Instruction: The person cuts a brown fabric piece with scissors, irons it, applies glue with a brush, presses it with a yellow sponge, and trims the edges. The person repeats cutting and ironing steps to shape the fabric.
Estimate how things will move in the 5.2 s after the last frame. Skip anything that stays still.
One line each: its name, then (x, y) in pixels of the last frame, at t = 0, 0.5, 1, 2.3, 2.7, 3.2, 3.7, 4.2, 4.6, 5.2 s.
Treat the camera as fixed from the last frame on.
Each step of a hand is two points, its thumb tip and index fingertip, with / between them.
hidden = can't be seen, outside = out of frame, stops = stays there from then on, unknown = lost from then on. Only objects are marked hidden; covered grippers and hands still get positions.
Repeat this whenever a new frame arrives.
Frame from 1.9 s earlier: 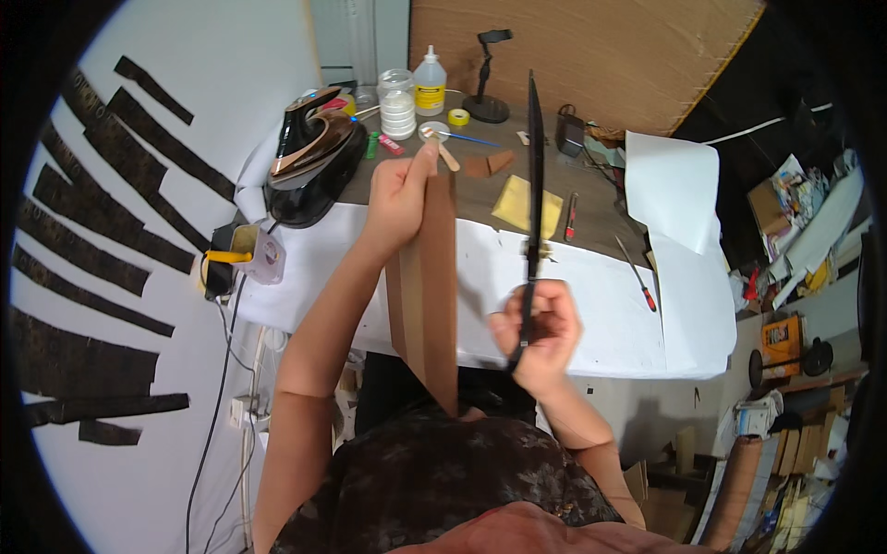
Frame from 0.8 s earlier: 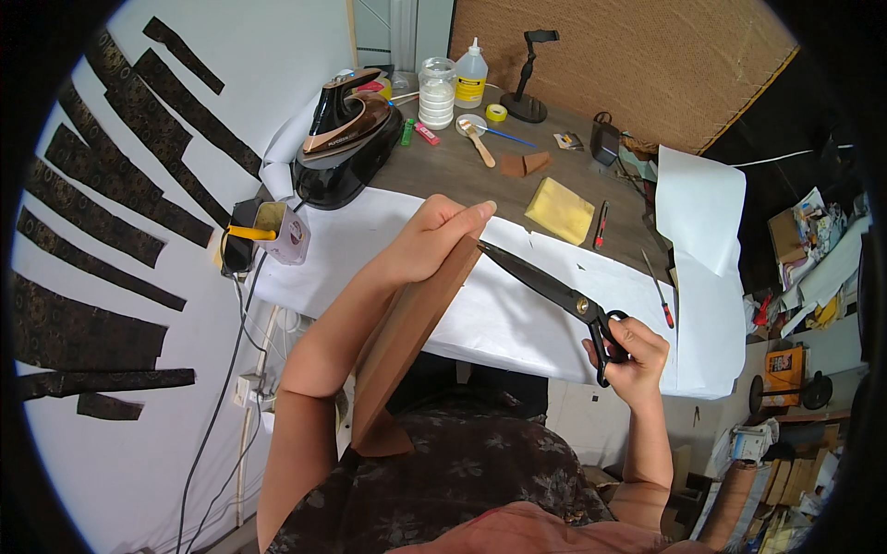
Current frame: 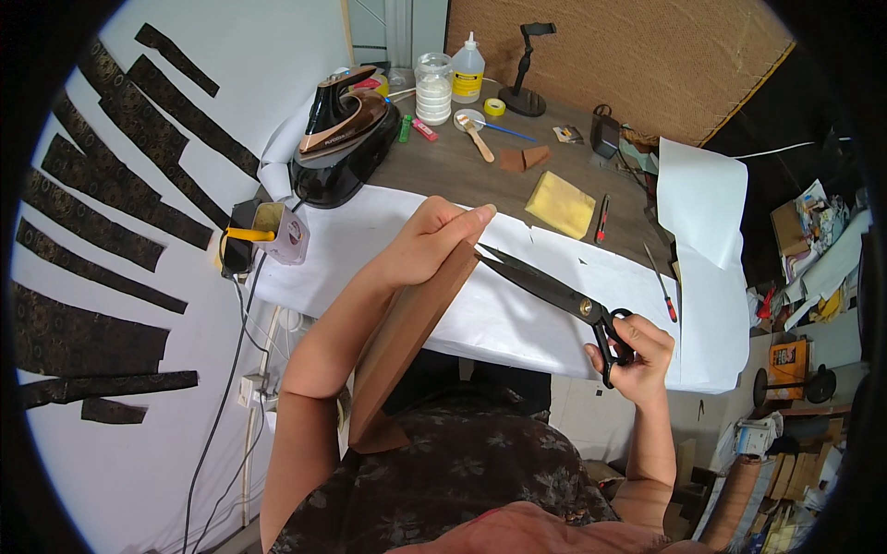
brown fabric-covered board: (406, 323) (405, 324) (406, 325) (398, 332) (399, 332) (399, 333) (400, 331) (402, 330) (415, 325) (360, 306)
large black scissors: (572, 302) (564, 304) (564, 306) (575, 306) (577, 306) (581, 305) (582, 305) (584, 293) (562, 288) (565, 265)
right hand: (591, 346)/(607, 321) (588, 346)/(600, 322) (589, 346)/(602, 323) (605, 345)/(618, 324) (605, 344)/(619, 324) (610, 345)/(624, 323) (614, 342)/(628, 323) (598, 341)/(614, 319) (575, 338)/(592, 315) (568, 318)/(577, 306)

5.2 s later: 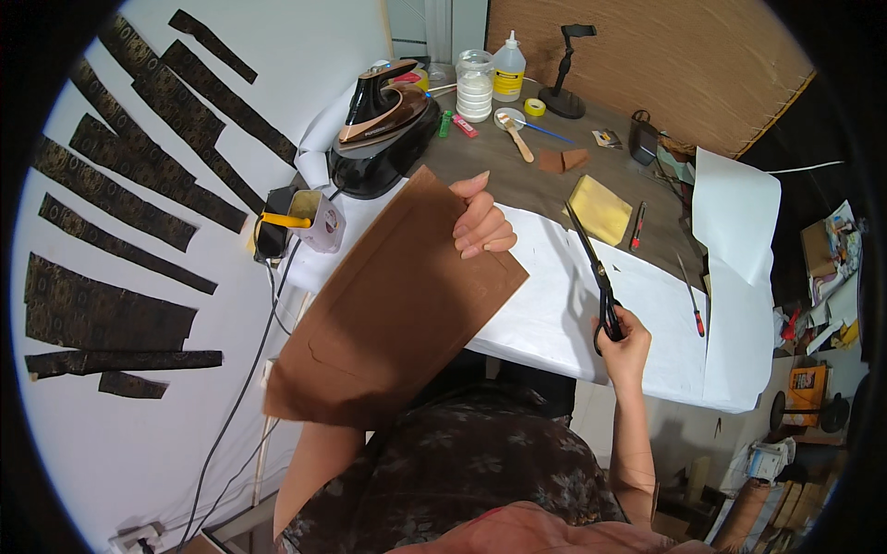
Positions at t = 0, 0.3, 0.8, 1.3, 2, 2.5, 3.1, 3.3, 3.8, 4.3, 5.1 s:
brown fabric-covered board: (395, 298) (401, 296) (413, 287) (428, 228) (353, 295) (346, 307) (391, 385) (392, 387) (396, 387) (394, 383) (397, 393)
black and copper cordless iron: (383, 108) (383, 108) (383, 108) (383, 108) (382, 113) (397, 96) (474, 179) (491, 167) (499, 184) (503, 186) (511, 196)
left hand: (487, 174)/(451, 231) (482, 173)/(449, 230) (514, 203)/(482, 239) (442, 369)/(454, 340) (340, 226)/(332, 249) (337, 223)/(334, 247) (391, 282)/(379, 306) (392, 283)/(380, 308) (397, 281)/(382, 308) (396, 283)/(379, 307) (402, 290)/(381, 315)
right hand: (598, 323)/(608, 312) (596, 331)/(609, 312) (551, 300)/(542, 289) (509, 274)/(502, 265) (353, 69)/(377, 76) outside/(392, 36) (440, 76)/(491, 82) (468, 47)/(501, 73) (466, 62)/(518, 72) (470, 66)/(520, 73) (480, 74)/(527, 83)

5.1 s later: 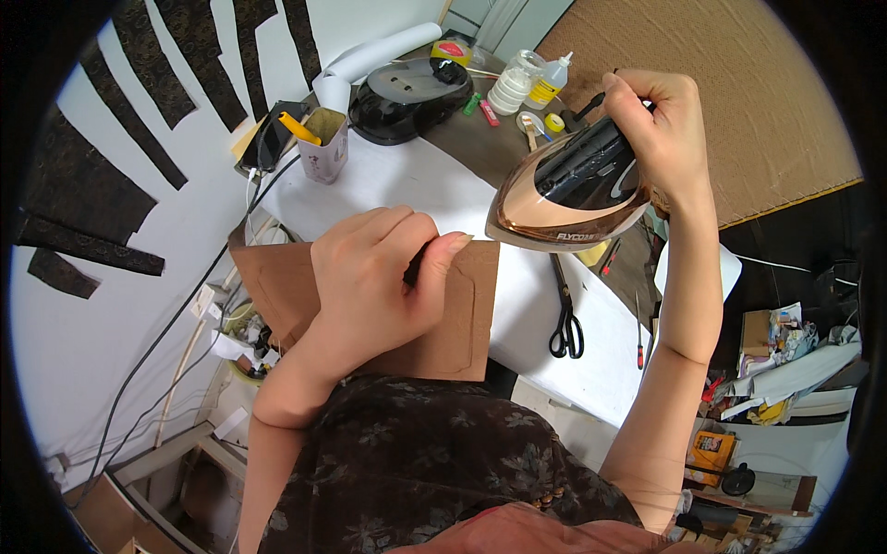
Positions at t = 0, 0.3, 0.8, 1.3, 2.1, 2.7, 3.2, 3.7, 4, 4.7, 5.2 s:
brown fabric-covered board: (413, 341) (409, 333) (412, 265) (432, 260) (430, 263) (442, 254) (455, 255) (395, 254) (384, 232) (434, 214) (507, 298)
black and copper cordless iron: (571, 188) (565, 192) (626, 224) (602, 282) (608, 289) (605, 292) (615, 262) (480, 63) (420, 66) stops
left hand: (451, 233)/(420, 252) (444, 219)/(416, 243) (391, 144)/(380, 178) (393, 134)/(382, 166) (386, 136)/(385, 163) (391, 140)/(383, 174) (384, 165)/(385, 200) (307, 213)/(319, 233) (288, 204)/(306, 216) (322, 185)/(339, 181) (487, 317)/(527, 288)
right hand: (607, 86)/(626, 110) (607, 90)/(622, 114) (706, 175)/(676, 188) (702, 261)/(659, 257) (709, 295)/(673, 278) (696, 320)/(683, 294) (712, 320)/(682, 290) (549, 19)/(530, 27) (436, 13)/(438, 27) (494, 227)/(481, 202) (563, 256)/(543, 255)

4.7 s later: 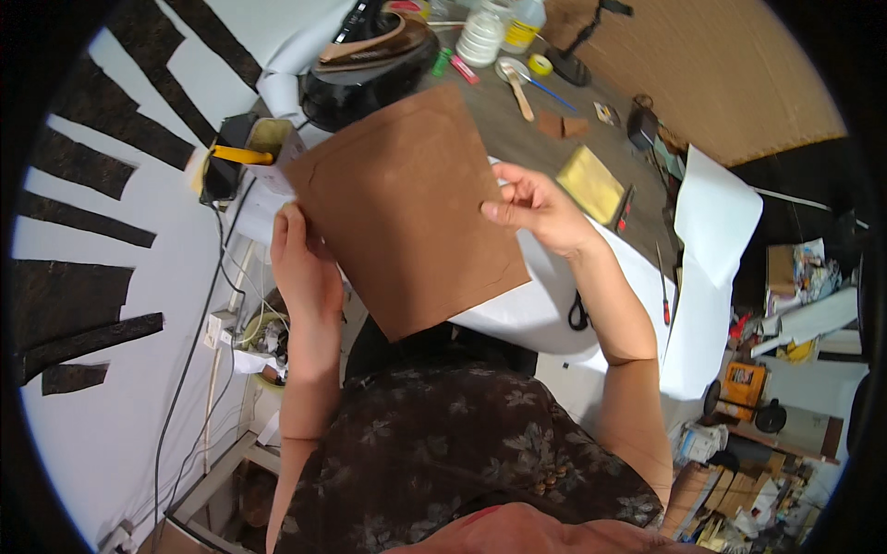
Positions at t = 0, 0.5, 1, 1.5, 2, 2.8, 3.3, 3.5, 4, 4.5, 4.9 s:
brown fabric-covered board: (413, 211) (512, 292) (507, 261) (502, 275) (531, 277) (431, 247) (407, 178) (401, 184) (409, 183) stops
large black scissors: (578, 307) (578, 307) (580, 263) (583, 271) (607, 271) (602, 266) (598, 261) (596, 260) stops
wooden-handled glue brush: (518, 93) (518, 93) (518, 93) (518, 93) (518, 93) (518, 93) (512, 84) (522, 86) outside outside outside
left hand: (283, 208)/(301, 196) (490, 332)/(530, 296) (480, 241)/(515, 231) (505, 270)/(504, 250) (528, 271)/(515, 255) (406, 153)/(411, 146) (321, 217)/(313, 200) (326, 224)/(316, 208) (358, 225)/(350, 209) (371, 233)/(367, 217) (370, 231)/(364, 214)
right hand: (486, 214)/(466, 184) (572, 225)/(549, 225) (580, 312)/(596, 298) (585, 313)/(593, 301) (586, 323)/(598, 307) (596, 297)/(609, 277) (519, 107)/(526, 109) (529, 99)/(533, 106) (580, 3)/(578, 11) outside outside

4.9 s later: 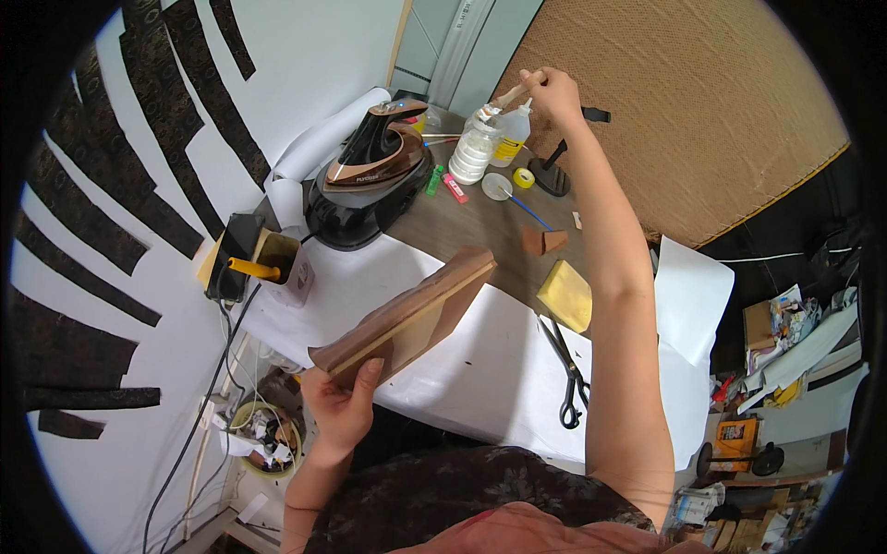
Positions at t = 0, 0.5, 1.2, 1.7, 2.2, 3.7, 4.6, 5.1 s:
brown fabric-covered board: (410, 319) (411, 320) (446, 349) (446, 351) (445, 353) (450, 356) (446, 361) (447, 365)
wooden-handled glue brush: (506, 98) (512, 100) (403, 546) (407, 492) (440, 460) outside (517, 479) outside
left hand: (375, 361)/(369, 344) (383, 363)/(377, 347) (426, 394)/(430, 381) (418, 400)/(423, 389) (421, 398)/(426, 386) (428, 398)/(419, 403) (424, 403)/(419, 388) (427, 406)/(420, 394)
right hand: (522, 73)/(533, 86) (541, 77)/(546, 85) (553, 418)/(551, 397) (535, 366)/(538, 364) (564, 347)/(565, 354) (497, 484)/(525, 486) (579, 385)/(591, 403) (520, 475)/(546, 478)

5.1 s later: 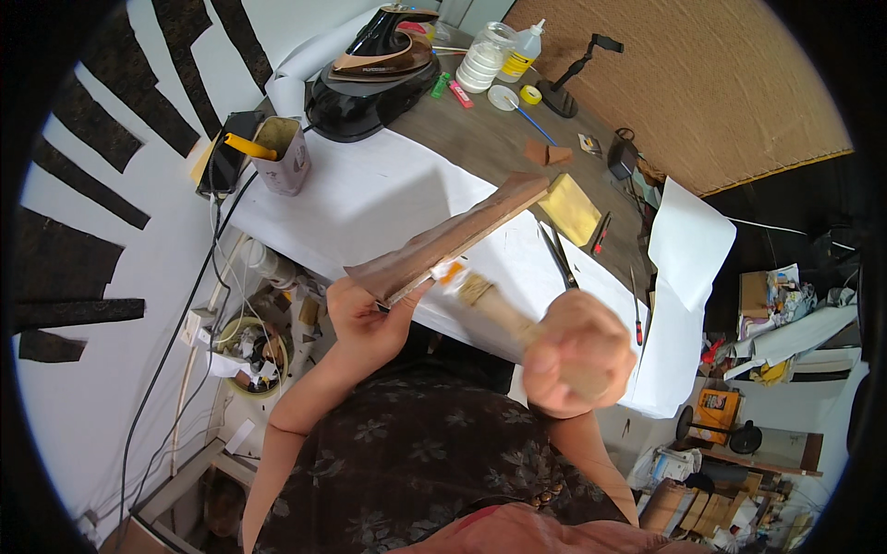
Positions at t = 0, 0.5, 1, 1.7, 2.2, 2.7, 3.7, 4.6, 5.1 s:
wooden-handled glue brush: (510, 317) (482, 344) (477, 337) (514, 289) (607, 210) (593, 231) (593, 244) (569, 254) (549, 289)
right hand: (528, 344)/(557, 351) (503, 372)/(536, 375) (509, 353)/(548, 352) (530, 274)/(566, 294) (626, 183)/(641, 216) (607, 214)/(624, 233) (624, 269)/(614, 278) (589, 278)/(608, 282) (579, 311)/(594, 311)

